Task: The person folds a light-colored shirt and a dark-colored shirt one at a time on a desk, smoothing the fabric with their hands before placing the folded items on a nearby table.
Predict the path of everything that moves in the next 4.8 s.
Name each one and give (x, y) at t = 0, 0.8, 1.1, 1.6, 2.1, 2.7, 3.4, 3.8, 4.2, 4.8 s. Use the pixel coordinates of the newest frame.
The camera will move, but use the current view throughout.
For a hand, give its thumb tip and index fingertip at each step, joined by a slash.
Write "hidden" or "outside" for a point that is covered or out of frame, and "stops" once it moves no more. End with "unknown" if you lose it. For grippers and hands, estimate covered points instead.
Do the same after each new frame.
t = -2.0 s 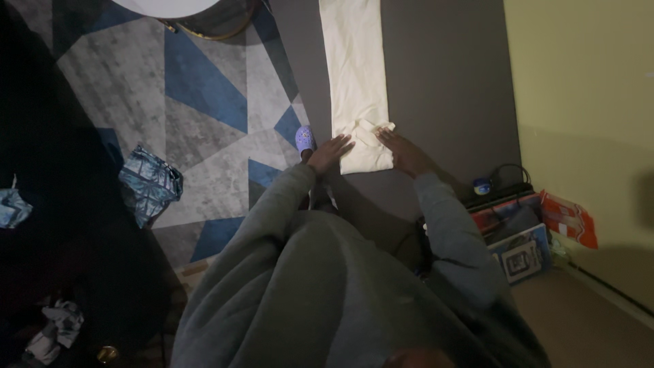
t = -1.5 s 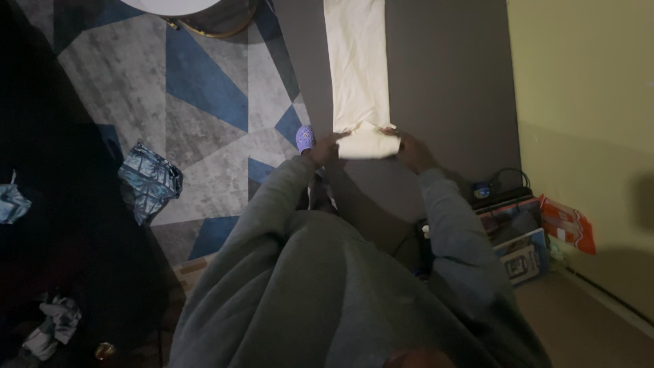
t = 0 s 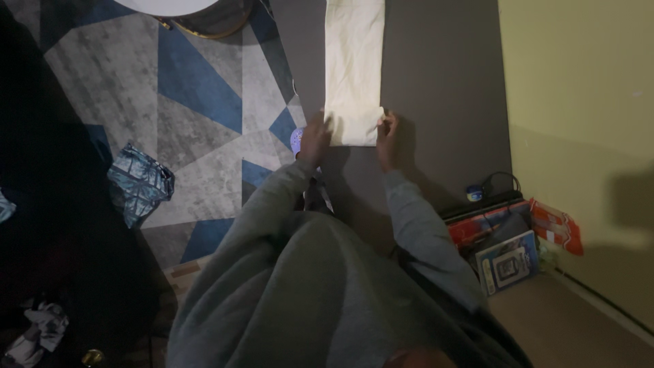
cream shirt: (354, 74) (353, 72) (355, 71) (355, 75) (350, 93) (351, 93) (352, 91) (352, 91) (347, 89) (352, 83)
left hand: (329, 131)/(331, 115) (323, 133)/(336, 121) (326, 122)/(338, 114) (329, 101)/(330, 100) (324, 109)/(324, 112) (331, 103)/(325, 105) (353, 133)/(353, 111) (325, 122)/(326, 98) (320, 122)/(334, 102) (328, 107)/(333, 90)
right hand: (380, 121)/(390, 115) (385, 130)/(371, 114) (374, 129)/(371, 113) (390, 109)/(390, 111) (372, 110)/(383, 103) (378, 115)/(383, 109) (356, 126)/(365, 105) (380, 124)/(391, 104) (383, 116)/(383, 100) (381, 106)/(381, 95)

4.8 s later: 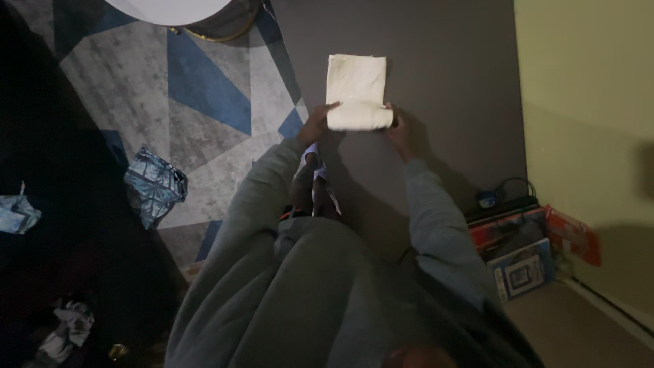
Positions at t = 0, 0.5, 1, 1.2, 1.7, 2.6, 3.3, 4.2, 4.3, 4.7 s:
cream shirt: (358, 95) (357, 103) (357, 102) (354, 101) (349, 101) (348, 103) (351, 123) (292, 173) (280, 172) (219, 122)
left hand: (334, 119)/(339, 102) (334, 110)/(330, 110) (337, 105)/(317, 94) (332, 93)/(325, 92) (330, 91)/(325, 97) (349, 112)/(341, 88) (351, 141)/(321, 121) (285, 186)/(291, 179) (267, 185)/(275, 173) (200, 129)/(210, 120)
right hand: (388, 118)/(388, 106) (376, 104)/(383, 101) (374, 103)/(393, 91) (380, 96)/(382, 88) (357, 103)/(366, 79) (343, 126)/(349, 95) (354, 137)/(378, 126) (294, 190)/(291, 177) (286, 189)/(284, 173) (204, 135)/(200, 125)

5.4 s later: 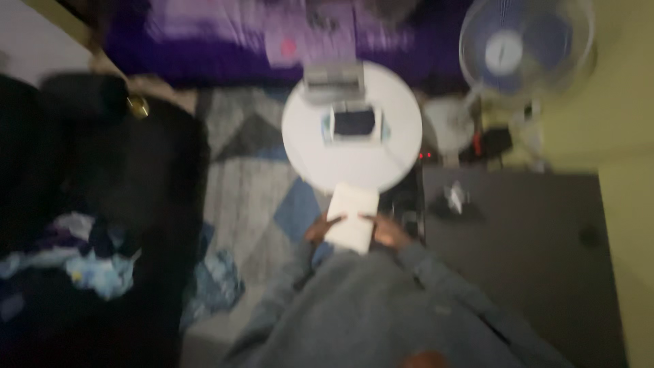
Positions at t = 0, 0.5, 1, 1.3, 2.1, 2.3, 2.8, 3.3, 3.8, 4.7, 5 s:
cream shirt: (352, 217) (354, 175) (352, 125) (356, 115) stops
left hand: (345, 217)/(345, 208) (327, 172)/(335, 171) (341, 118)/(331, 115) (345, 104)/(338, 97) (341, 105)/(335, 106) (341, 111)/(334, 109) (340, 131)/(328, 123) (334, 145)/(322, 127) (286, 181)/(271, 178) (177, 320)/(179, 316) (159, 337)/(156, 334)
right hand: (363, 217)/(356, 211) (360, 172)/(354, 168) (350, 119)/(346, 123) (355, 116)/(356, 121) (361, 122)/(355, 103) (360, 122)/(354, 103) (356, 114)/(359, 93) (329, 143)/(341, 118) (284, 182)/(287, 156) (179, 301)/(163, 278) (160, 326)/(141, 307)

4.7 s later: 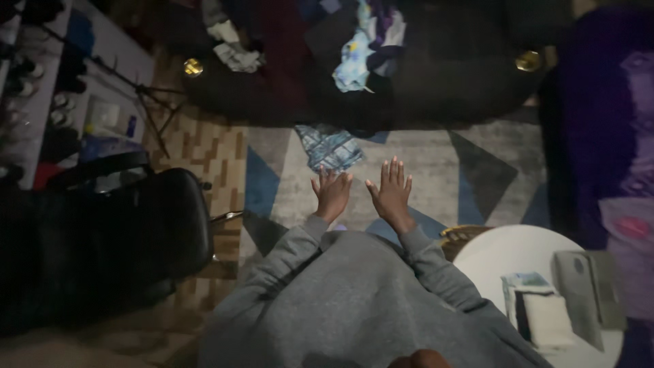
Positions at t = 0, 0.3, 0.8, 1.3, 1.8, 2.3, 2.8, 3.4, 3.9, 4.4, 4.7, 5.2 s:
navy shirt with purple trim: (386, 39) (386, 39) (386, 39) (386, 39) (386, 39) (386, 39) (386, 39) (386, 39) (391, 25) (387, 17) (384, 17) (370, 21)
left hand: (349, 181)/(347, 176) (331, 164)/(331, 157) (332, 102)/(325, 100) (318, 65)/(309, 64) (294, 25)/(289, 18) (319, 18)/(314, 14) outside (375, 1)/outside (366, 12)/(366, 1) (371, 8)/outside outside outside
right hand: (368, 183)/(387, 163) (342, 166)/(357, 144) (332, 100)/(340, 77) (315, 60)/(324, 39) (297, 25)/(311, 8) (320, 15)/(337, 2) outside outside (369, 6)/outside outside outside outside

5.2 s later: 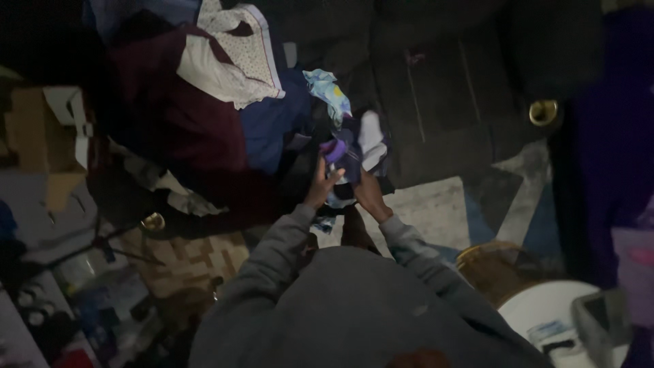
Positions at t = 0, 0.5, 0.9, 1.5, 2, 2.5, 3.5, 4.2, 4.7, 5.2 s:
navy shirt with purple trim: (353, 151) (345, 177) (317, 228) (353, 295) (372, 341) (372, 349) outside outside outside outside
left hand: (340, 169)/(330, 149) (312, 215)/(307, 194) (306, 266)/(312, 252) (341, 347)/(344, 330) outside outside outside outside outside outside
right hand: (353, 176)/(352, 162) (329, 215)/(349, 196) (319, 282)/(330, 265) outside outside outside outside outside outside outside

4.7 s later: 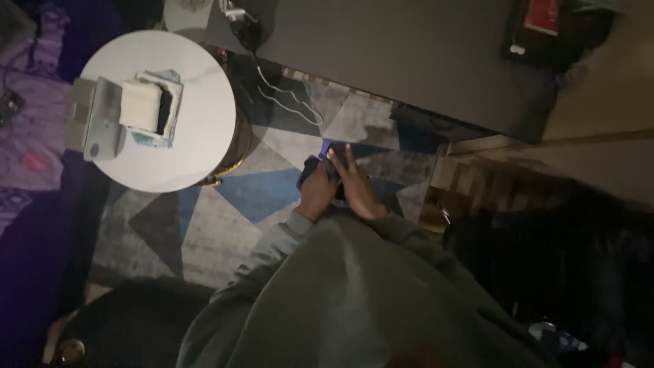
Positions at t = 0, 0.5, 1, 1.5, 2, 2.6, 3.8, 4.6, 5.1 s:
navy shirt with purple trim: (324, 166) (340, 125) outside outside outside outside (375, 2) outside outside
left hand: (333, 176)/(326, 168) (347, 138)/(339, 130) (380, 13)/outside outside outside (394, 66)/(373, 53) (403, 72)/(398, 75) (404, 72)/(380, 65) (394, 58)/(381, 40)
right hand: (348, 180)/(330, 151) (358, 140)/(346, 108) (403, 1)/outside outside outside (420, 7)/(417, 5) outside outside (403, 16)/outside

